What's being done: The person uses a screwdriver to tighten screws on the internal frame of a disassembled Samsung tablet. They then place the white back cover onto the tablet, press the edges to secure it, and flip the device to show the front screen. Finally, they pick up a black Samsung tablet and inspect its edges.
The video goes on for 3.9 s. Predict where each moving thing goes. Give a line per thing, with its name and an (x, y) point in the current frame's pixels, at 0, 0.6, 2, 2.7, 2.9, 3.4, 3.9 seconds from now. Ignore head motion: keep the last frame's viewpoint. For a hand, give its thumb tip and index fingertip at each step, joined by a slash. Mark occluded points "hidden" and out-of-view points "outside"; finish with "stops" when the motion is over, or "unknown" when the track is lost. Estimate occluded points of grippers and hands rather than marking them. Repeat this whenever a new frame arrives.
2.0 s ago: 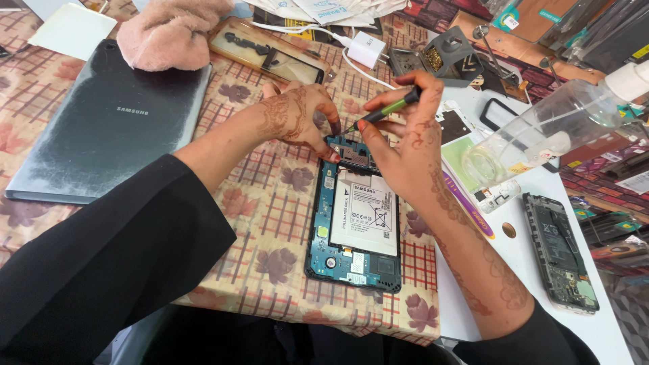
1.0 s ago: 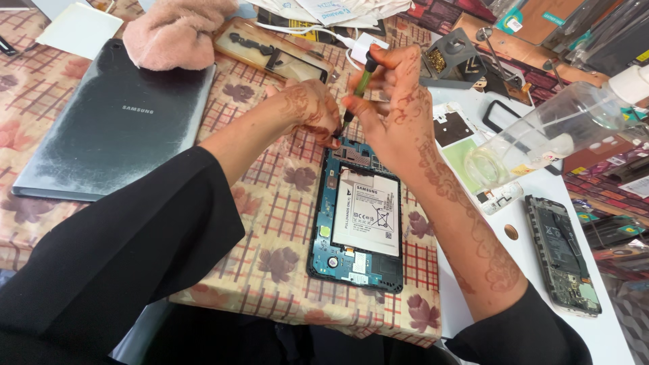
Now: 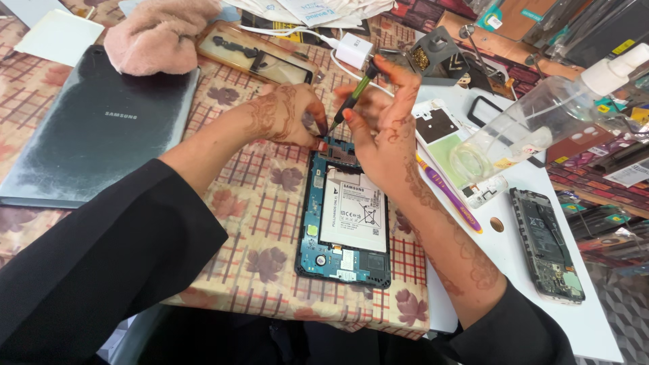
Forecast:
green and black precision screwdriver: (352, 99) (364, 98) (358, 102) (353, 98) (355, 100) (393, 93) (345, 114)
left hand: (319, 157)/(318, 133) (319, 169)/(323, 133) (320, 172)/(325, 127) (319, 172)/(324, 134) (318, 173)/(323, 134) (318, 169)/(325, 139) (269, 109)/(276, 103)
right hand: (345, 111)/(379, 63) (342, 114)/(392, 56) (330, 119)/(388, 69) (336, 107)/(375, 64) (331, 120)/(380, 67) (369, 96)/(436, 67) (340, 118)/(382, 97)

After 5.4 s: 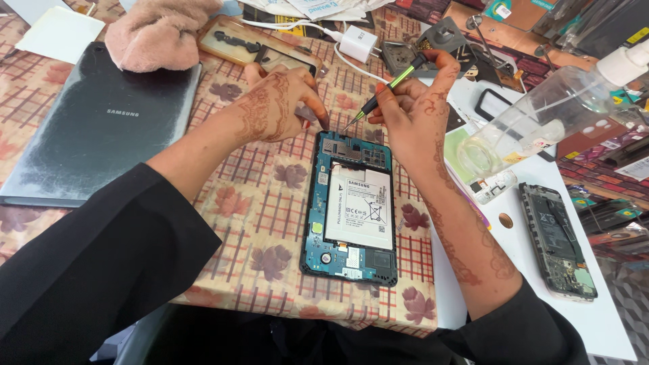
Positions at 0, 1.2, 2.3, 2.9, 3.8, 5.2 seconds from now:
left hand: (304, 131)/(320, 123) (302, 134)/(322, 129) (303, 129)/(327, 130) stops

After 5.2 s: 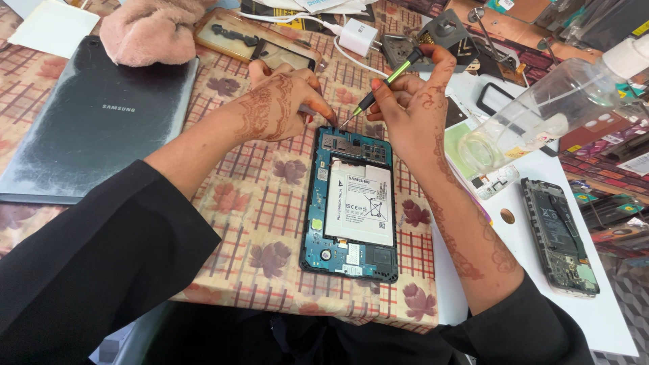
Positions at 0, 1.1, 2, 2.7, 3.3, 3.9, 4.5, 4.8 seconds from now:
green and black precision screwdriver: (382, 87) (380, 85) (374, 84) (370, 90) (373, 84) (379, 87) (360, 96) (358, 98)
left hand: (298, 126)/(327, 128) (296, 118)/(326, 129) (302, 124)/(329, 131) (307, 139)/(333, 133) (317, 127)/(330, 130) (320, 136)/(325, 123) (316, 131)/(326, 120) (308, 133)/(326, 119)
right hand: (379, 83)/(419, 50) (377, 81)/(418, 45) (370, 85)/(412, 38) (363, 87)/(404, 59) (367, 94)/(411, 50) (377, 100)/(418, 64) (338, 117)/(388, 60) (357, 111)/(382, 60)

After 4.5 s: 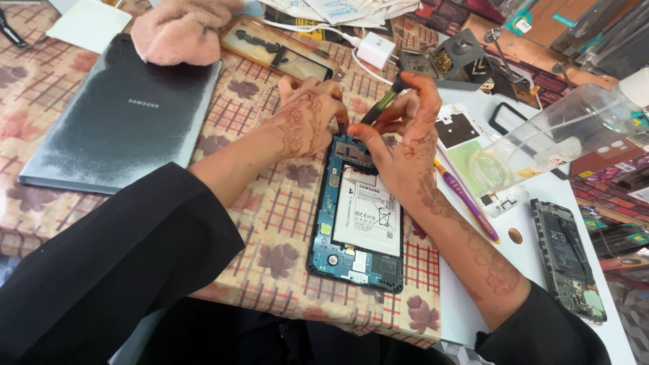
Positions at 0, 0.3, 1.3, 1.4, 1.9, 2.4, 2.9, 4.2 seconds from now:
green and black precision screwdriver: (378, 108) (376, 110) (388, 106) (389, 108) (385, 108) (382, 100) (393, 95) (386, 100)
left hand: (331, 138)/(342, 129) (324, 140)/(342, 128) (344, 149)/(338, 137) (345, 149)/(340, 135) (336, 150)/(339, 136) (346, 151)/(339, 131) (335, 130)/(341, 131) (283, 100)/(304, 94)
right hand: (356, 127)/(408, 77) (374, 123)/(403, 76) (367, 119)/(425, 71) (368, 123)/(427, 81) (375, 117)/(416, 80) (365, 115)/(407, 67) (368, 115)/(427, 59) (370, 114)/(415, 71)

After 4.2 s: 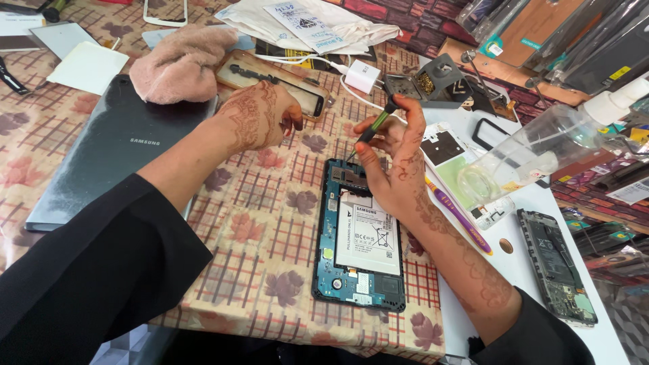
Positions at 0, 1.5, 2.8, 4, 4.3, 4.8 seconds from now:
green and black precision screwdriver: (372, 130) (386, 125) (358, 145) stops
left hand: (275, 131)/(294, 125) (298, 151)/(305, 140) (277, 141)/(287, 130) (285, 144)/(288, 132) (269, 143)/(273, 132) (302, 166)/(302, 154)
right hand: (358, 143)/(396, 102) (376, 137)/(418, 95) (353, 153)/(381, 130) (361, 146)/(390, 122) (357, 147)/(387, 124) (357, 147)/(385, 124)

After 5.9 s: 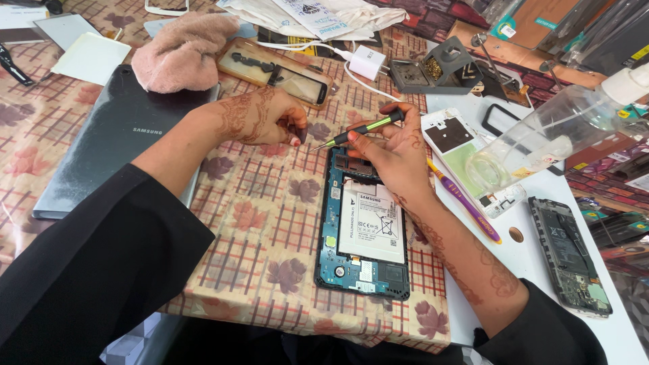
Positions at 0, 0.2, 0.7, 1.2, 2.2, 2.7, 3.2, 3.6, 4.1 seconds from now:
green and black precision screwdriver: (361, 130) (362, 129) (365, 126) (453, 125) (443, 135) (443, 135) (438, 132) (419, 128) (420, 128)
left hand: (295, 143)/(293, 141) (297, 143)/(296, 142) (295, 143)/(300, 137) (353, 182)/(366, 153) (364, 201)/(379, 171) (363, 203)/(378, 172) (363, 205)/(379, 169) stops
right hand: (357, 136)/(384, 112) (357, 136)/(383, 112) (362, 130)/(390, 101) (443, 129)/(480, 100) (435, 141)/(470, 113) (436, 141)/(469, 112) (426, 142)/(463, 93) (417, 137)/(448, 99) (415, 133)/(452, 102)

